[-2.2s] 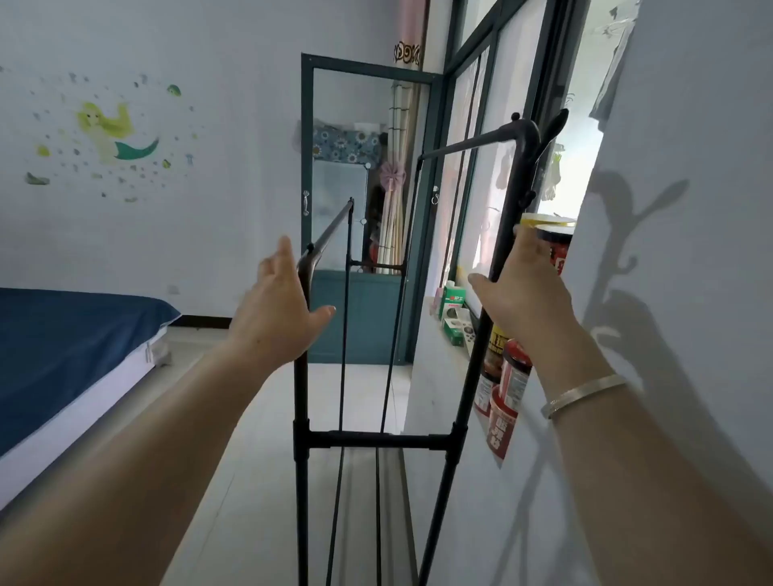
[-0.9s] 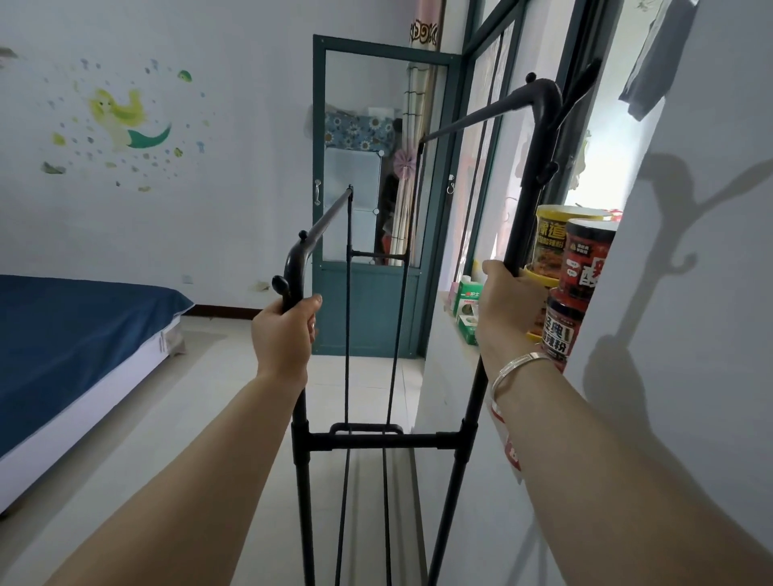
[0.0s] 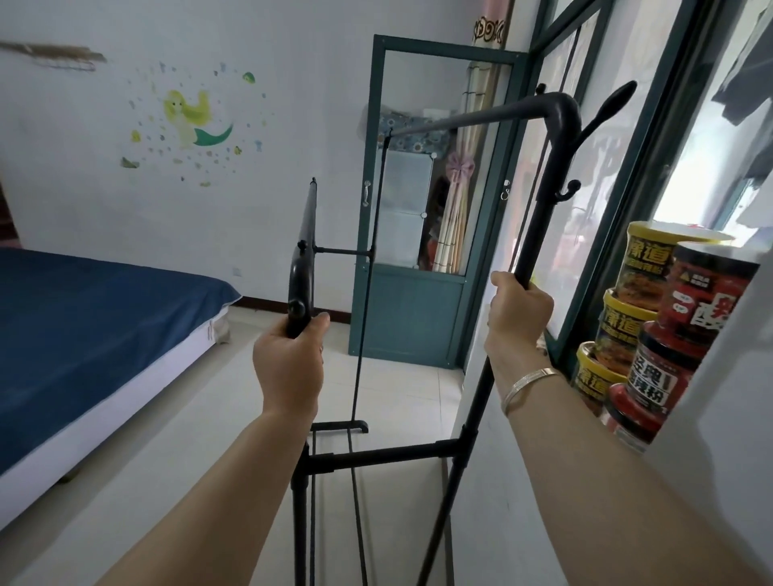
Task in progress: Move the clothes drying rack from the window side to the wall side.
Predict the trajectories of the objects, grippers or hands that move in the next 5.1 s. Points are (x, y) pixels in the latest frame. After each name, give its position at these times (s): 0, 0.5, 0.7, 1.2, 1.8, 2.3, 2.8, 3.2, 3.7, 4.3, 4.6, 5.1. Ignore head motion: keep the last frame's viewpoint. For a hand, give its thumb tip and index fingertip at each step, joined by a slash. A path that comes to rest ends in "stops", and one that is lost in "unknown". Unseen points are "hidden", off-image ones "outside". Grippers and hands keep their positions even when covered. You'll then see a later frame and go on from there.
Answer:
black metal clothes drying rack: (384, 353) (389, 331) (394, 322) (382, 305) (356, 280) (356, 263) (364, 249) (358, 237) (346, 226) (350, 216) (351, 212) (339, 205)
left hand: (322, 316)/(322, 334) (333, 300)/(341, 316) (339, 293)/(349, 308) (332, 278)/(331, 296) (311, 259)/(307, 275) (317, 246)/(316, 259) (330, 234)/(330, 243) (327, 226)/(328, 233) (319, 214)/(321, 220) (325, 205)/(328, 211) (328, 201)/(330, 206) (319, 197)/(319, 202)
right hand: (492, 279)/(497, 295) (481, 264)/(481, 274) (479, 260)/(484, 275) (458, 252)/(467, 265) (428, 241)/(439, 249) (418, 232)/(431, 240) (412, 220)/(425, 224) (403, 213)/(414, 217) (388, 205)/(396, 209) (382, 195)/(390, 200) (379, 192)/(383, 195) (365, 186)/(372, 190)

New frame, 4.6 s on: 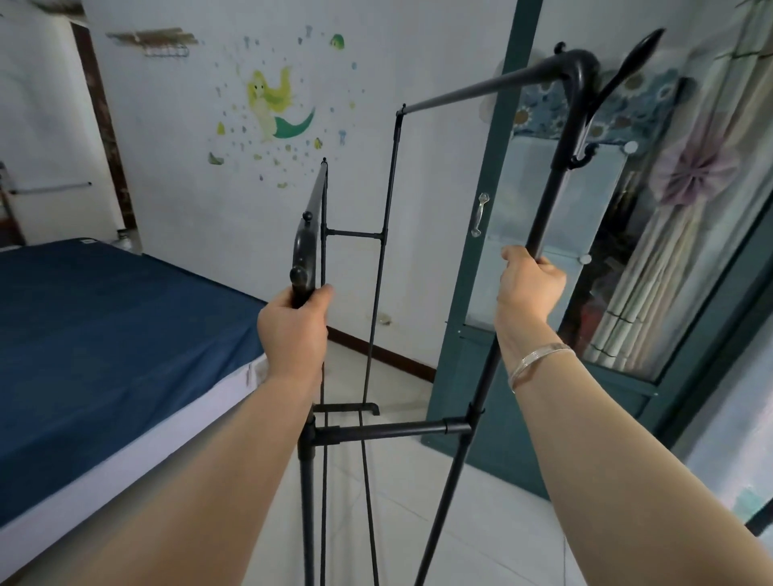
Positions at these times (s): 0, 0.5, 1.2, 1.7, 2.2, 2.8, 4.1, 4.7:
black metal clothes drying rack: (394, 333) (387, 280) (384, 243) (392, 226) (385, 217) (365, 207) (360, 191) (341, 186)
left hand: (330, 289)/(329, 308) (342, 250)/(336, 265) (354, 220)/(354, 230) (370, 207)/(374, 214) (366, 199)/(371, 205) (348, 189)/(351, 195) (370, 180)/(371, 186) (358, 175)/(358, 180)
right hand: (504, 256)/(517, 270) (469, 224)/(485, 237) (447, 203)/(460, 208) (440, 190)/(448, 194) (427, 184)/(435, 188) (404, 177)/(411, 180) (399, 168)/(403, 169) (382, 163)/(385, 165)

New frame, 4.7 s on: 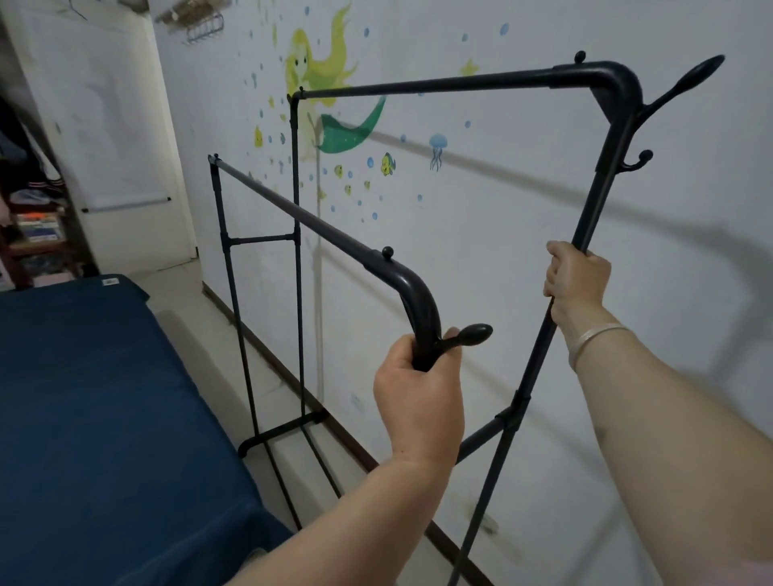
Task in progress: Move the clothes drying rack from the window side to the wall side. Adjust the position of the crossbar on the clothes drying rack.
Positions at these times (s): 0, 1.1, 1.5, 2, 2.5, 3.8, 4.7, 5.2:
black metal clothes drying rack: (386, 341) (422, 307) (371, 293) (335, 277) (354, 262) (340, 273) (344, 278) (355, 276)
left hand: (452, 332)/(451, 357) (498, 305)/(526, 315) (384, 227)/(409, 228) (378, 206)/(380, 210) (367, 190)/(373, 193) (393, 208)/(400, 214) (309, 180)/(282, 188) (324, 176)/(302, 189)
right hand: (547, 250)/(563, 259) (571, 239)/(586, 232) (539, 253)/(531, 245) (533, 320)/(512, 304) (603, 285)/(575, 316) (414, 223)/(436, 201) (378, 209)/(388, 219) (391, 210)/(396, 220)

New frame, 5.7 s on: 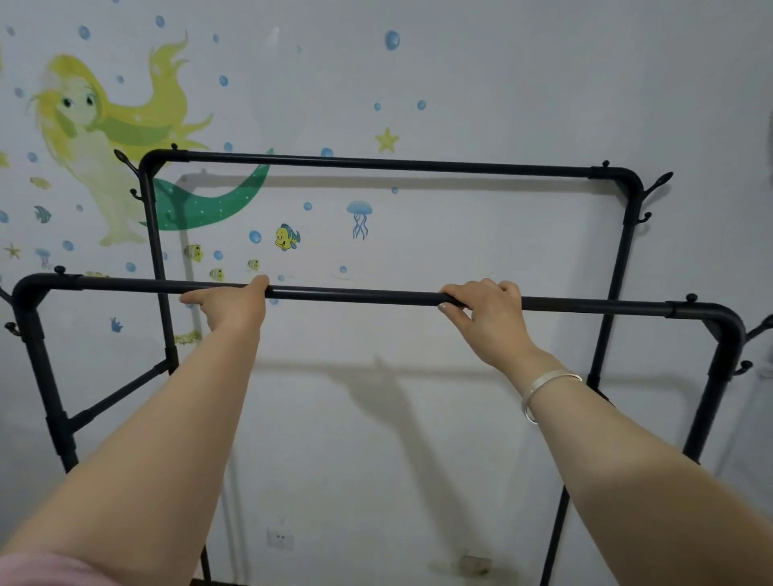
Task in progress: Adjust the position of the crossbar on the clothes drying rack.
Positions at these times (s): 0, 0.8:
left hand: (257, 279)/(195, 298) (293, 274)/(258, 260)

